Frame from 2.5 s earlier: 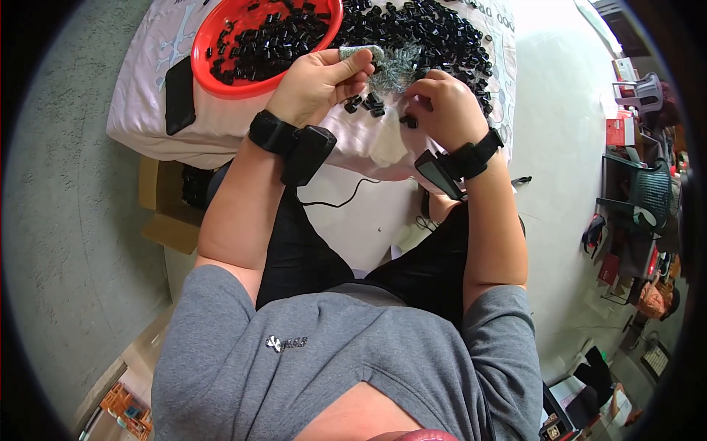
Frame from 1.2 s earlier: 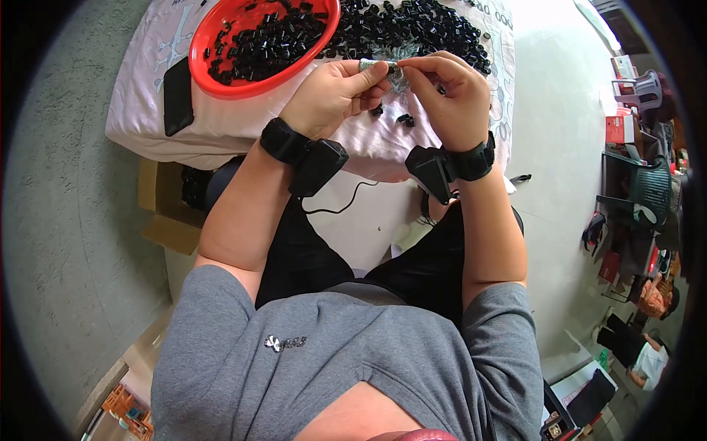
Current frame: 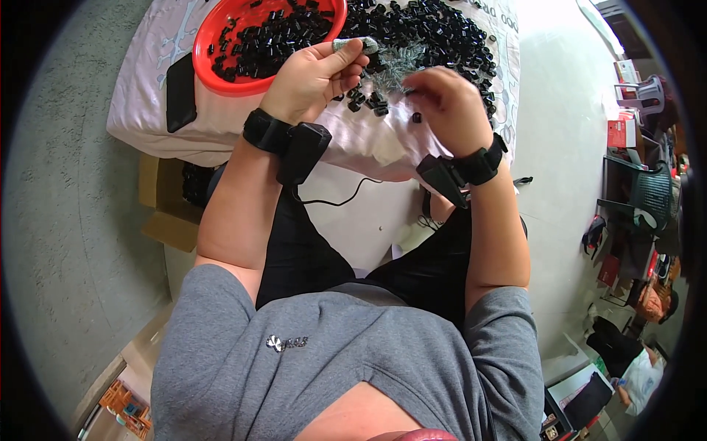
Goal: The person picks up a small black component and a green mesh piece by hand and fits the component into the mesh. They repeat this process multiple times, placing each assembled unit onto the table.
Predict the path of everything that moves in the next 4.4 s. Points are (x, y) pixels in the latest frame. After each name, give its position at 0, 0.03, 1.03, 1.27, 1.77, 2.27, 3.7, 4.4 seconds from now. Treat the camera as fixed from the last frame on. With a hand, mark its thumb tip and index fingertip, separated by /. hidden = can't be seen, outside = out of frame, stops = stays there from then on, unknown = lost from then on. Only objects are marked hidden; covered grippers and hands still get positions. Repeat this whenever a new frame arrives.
small black plastic clip piece: (366, 46) (368, 47) (398, 61) (401, 60) (387, 66) hidden hidden hidden
small black plastic clip piece: (413, 77) (413, 77) (405, 62) (406, 60) (389, 66) hidden hidden hidden
left hand: (354, 43)/(363, 54) (356, 44)/(365, 54) (388, 60)/(393, 69) (390, 62)/(395, 71) (393, 75)/(396, 89) (268, 14)/(303, 24) (329, 29)/(344, 43) (349, 35)/(361, 49)
right hand: (420, 99)/(410, 82) (422, 92)/(411, 73) (415, 69)/(409, 60) (414, 69)/(410, 62) (400, 79)/(395, 62) (433, 80)/(429, 69) (458, 73)/(447, 62) (441, 69)/(442, 61)

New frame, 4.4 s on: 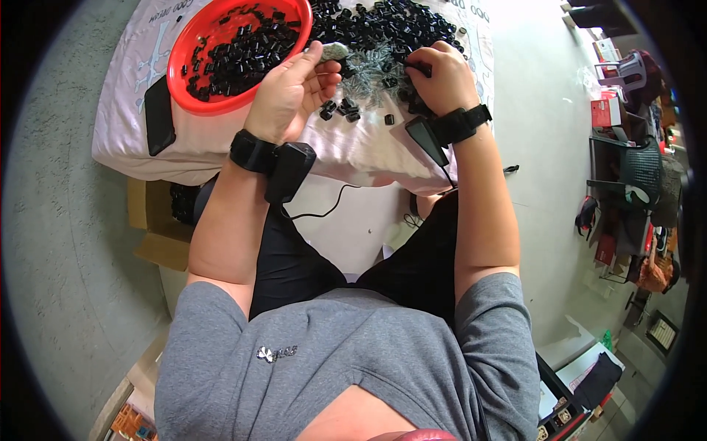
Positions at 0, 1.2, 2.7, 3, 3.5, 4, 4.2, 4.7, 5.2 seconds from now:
small black plastic clip piece: (415, 66) (363, 71) (362, 70) (362, 70) (356, 64) (361, 64) stops
small black plastic clip piece: hidden hidden hidden hidden (392, 76) (392, 71) (384, 65) (394, 65) (384, 67)
left hand: (314, 45)/(328, 57) (349, 64)/(359, 65) (350, 69)/(361, 62) (350, 72)/(362, 65) (344, 64)/(356, 59) (349, 65)/(359, 57) (357, 67)/(365, 58) (356, 65)/(365, 56) (353, 66)/(362, 53)
right hand: (411, 67)/(413, 59) (381, 74)/(374, 65) (386, 72)/(382, 64) (381, 72)/(376, 65) (398, 86)/(394, 74) (399, 78)/(394, 65) (396, 70)/(389, 60) (398, 65)/(392, 55) (393, 71)/(387, 59)

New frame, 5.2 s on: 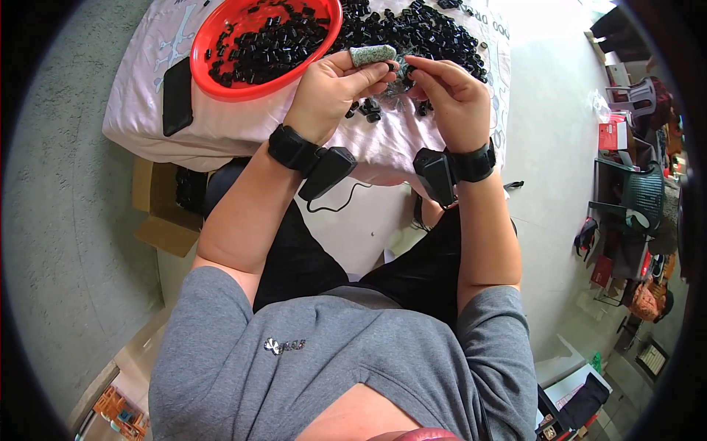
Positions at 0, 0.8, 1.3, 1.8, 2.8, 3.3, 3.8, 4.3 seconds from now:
small black plastic clip piece: (391, 67) (399, 74) (398, 77) (394, 77) (275, 44) hidden hidden hidden
small black plastic clip piece: hidden hidden hidden hidden hidden (441, 102) (379, 57) (383, 65)
left hand: (380, 68)/(389, 57) (392, 77)/(396, 66) (389, 79)/(386, 60) (381, 73)/(398, 85) (290, 46)/(281, 35) (368, 62)/(371, 55) (376, 58)/(384, 53) (374, 64)/(384, 63)
right hand: (417, 78)/(413, 65) (414, 74)/(410, 67) (409, 78)/(407, 71) (404, 81)/(402, 73) (443, 98)/(438, 90) (437, 102)/(438, 93) (410, 93)/(405, 79) (416, 89)/(418, 85)

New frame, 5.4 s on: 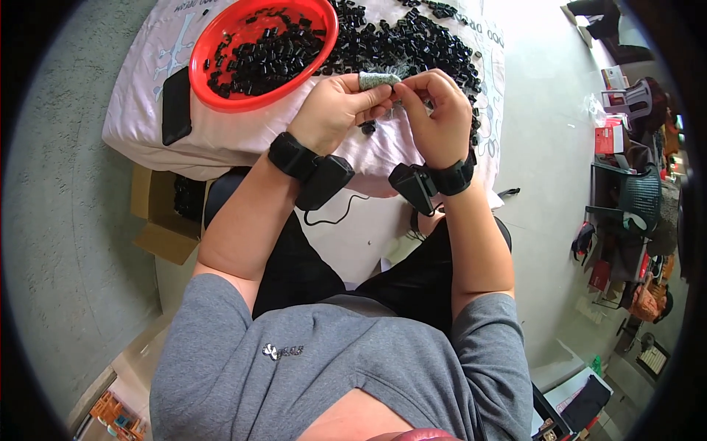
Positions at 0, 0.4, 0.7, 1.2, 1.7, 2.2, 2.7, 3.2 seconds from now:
small black plastic clip piece: (392, 89) (375, 70) (363, 65) (367, 69) (384, 75) stops
small black plastic clip piece: hidden hidden hidden (418, 82) (406, 78) (404, 73) (397, 77) (388, 78)
left hand: (384, 88)/(393, 89) (363, 69)/(372, 69) (353, 65)/(362, 64) (359, 69)/(367, 68) (375, 77)/(382, 74) (378, 78)/(385, 73) (382, 82)/(386, 76) (377, 78)/(395, 84)
right hand: (402, 87)/(406, 88) (416, 92)/(414, 78) (424, 83)/(422, 78) (416, 87)/(413, 78) (414, 81)/(405, 71) (412, 79)/(409, 66) (402, 84)/(400, 74) (398, 86)/(396, 76)

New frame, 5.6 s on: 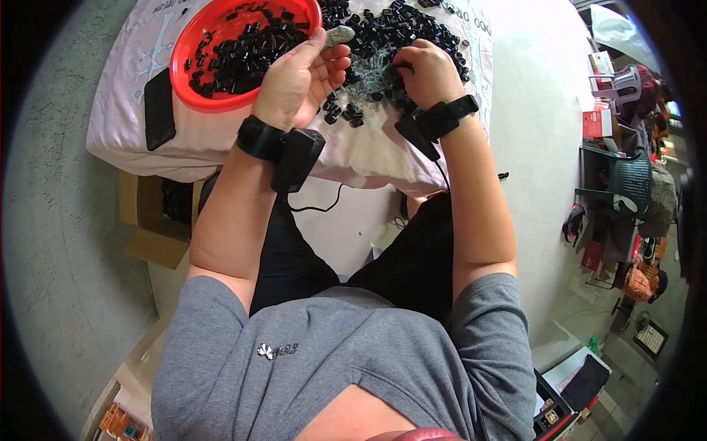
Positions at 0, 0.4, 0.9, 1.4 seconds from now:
small black plastic clip piece: (402, 65) (378, 72) (373, 73) (347, 53)
left hand: (316, 31)/(336, 42) (355, 53)/(362, 60) (364, 67)/(370, 70) (336, 50)/(348, 51)
right hand: (401, 66)/(399, 59) (390, 74)/(385, 66) (381, 76)/(381, 40) (383, 103)/(382, 97)

